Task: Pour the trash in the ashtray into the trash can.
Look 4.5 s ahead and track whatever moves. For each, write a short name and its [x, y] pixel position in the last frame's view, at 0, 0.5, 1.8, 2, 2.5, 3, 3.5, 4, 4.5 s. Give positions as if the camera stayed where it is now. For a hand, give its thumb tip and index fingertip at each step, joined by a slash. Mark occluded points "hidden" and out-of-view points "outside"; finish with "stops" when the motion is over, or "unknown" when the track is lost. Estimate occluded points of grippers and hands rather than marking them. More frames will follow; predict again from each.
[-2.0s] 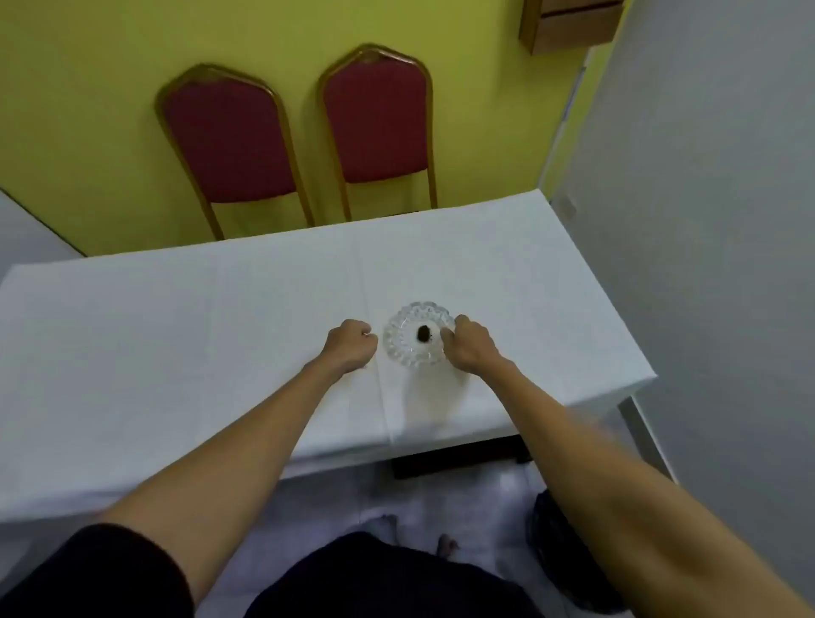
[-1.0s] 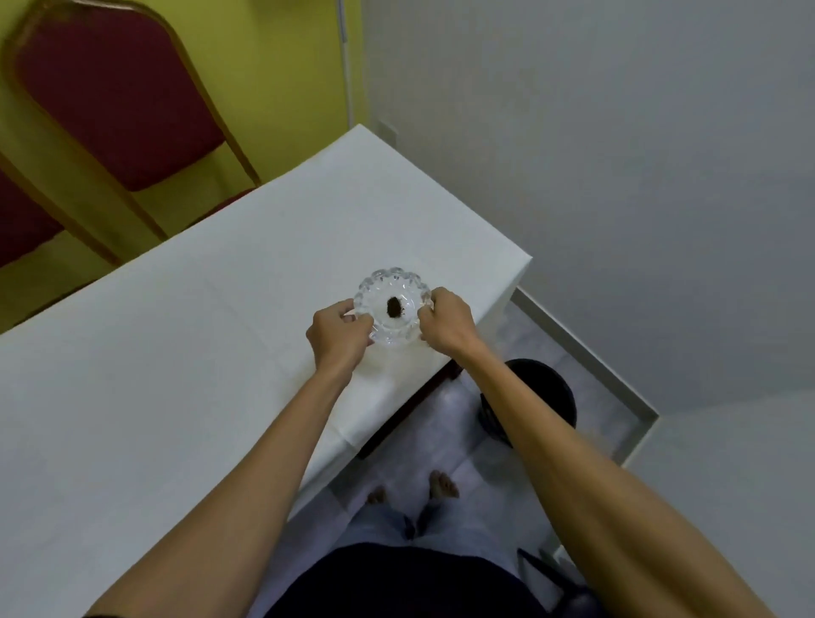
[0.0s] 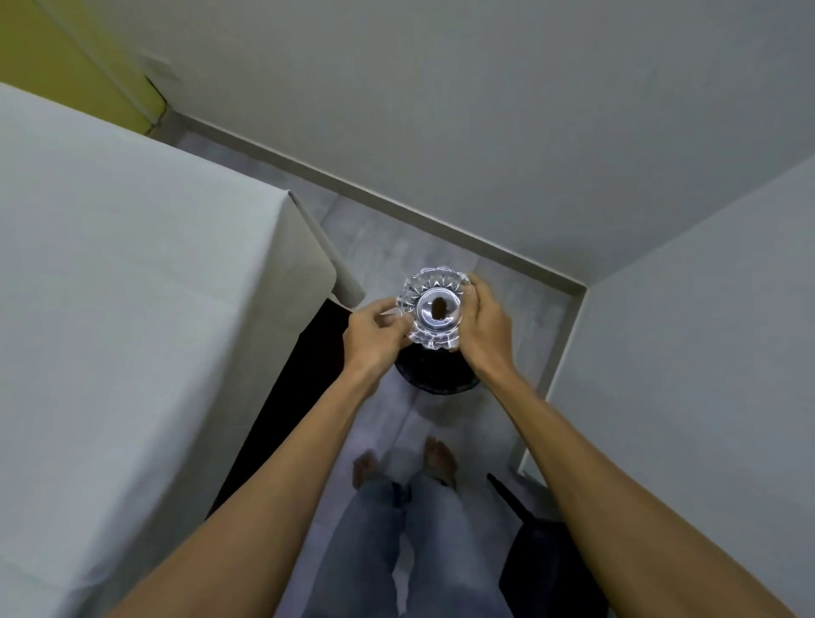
clear glass ashtray: [436, 307] [451, 322] [471, 322] [473, 313] [473, 315] [478, 310] [482, 320] [486, 321] [486, 331]
round trash can with black liner: [438, 357] [438, 357] [450, 340] [458, 329] [457, 320] stops
left hand: [412, 320]/[407, 306] [413, 320]/[413, 320] [396, 344]/[394, 305] [402, 335]/[397, 293] [405, 329]/[396, 286] [410, 329]/[399, 283] [411, 328]/[402, 283] [406, 330]/[397, 287] [410, 331]/[400, 290]
right hand: [472, 286]/[461, 279] [479, 312]/[473, 304] [488, 306]/[484, 293] [481, 293]/[477, 278] [477, 292]/[468, 289] [486, 288]/[483, 296] [486, 294]/[483, 305] [485, 296]/[484, 299] [476, 304]/[479, 313]

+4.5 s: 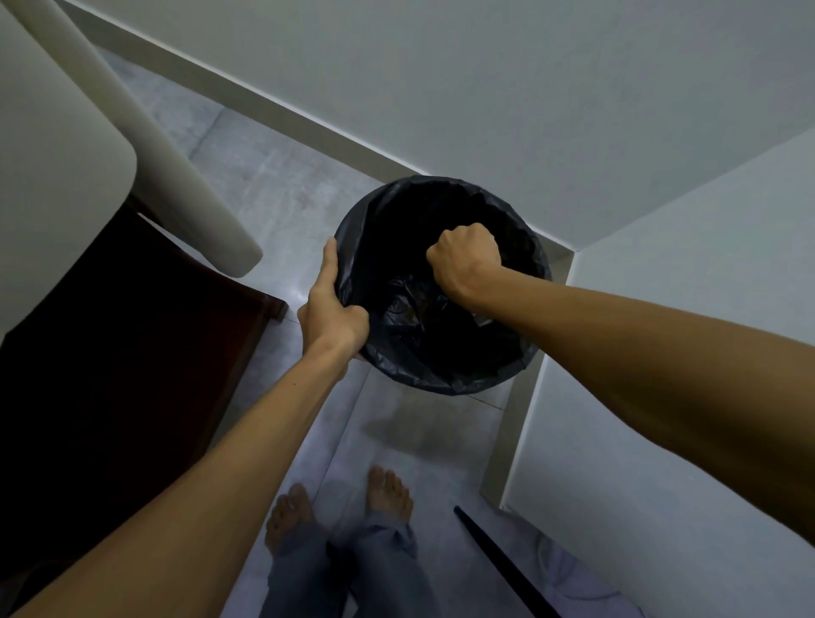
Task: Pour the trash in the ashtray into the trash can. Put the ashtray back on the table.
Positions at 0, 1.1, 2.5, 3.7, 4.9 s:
clear glass ashtray: [480, 311] [429, 285] [407, 303] hidden hidden
round trash can with black liner: [441, 284] [401, 291] [394, 312] [383, 335] [383, 335]
left hand: [343, 314]/[323, 233] [313, 323]/[286, 255] [321, 344]/[303, 282] unknown
right hand: [462, 264]/[465, 278] [451, 255]/[417, 229] [437, 280]/[430, 273] unknown

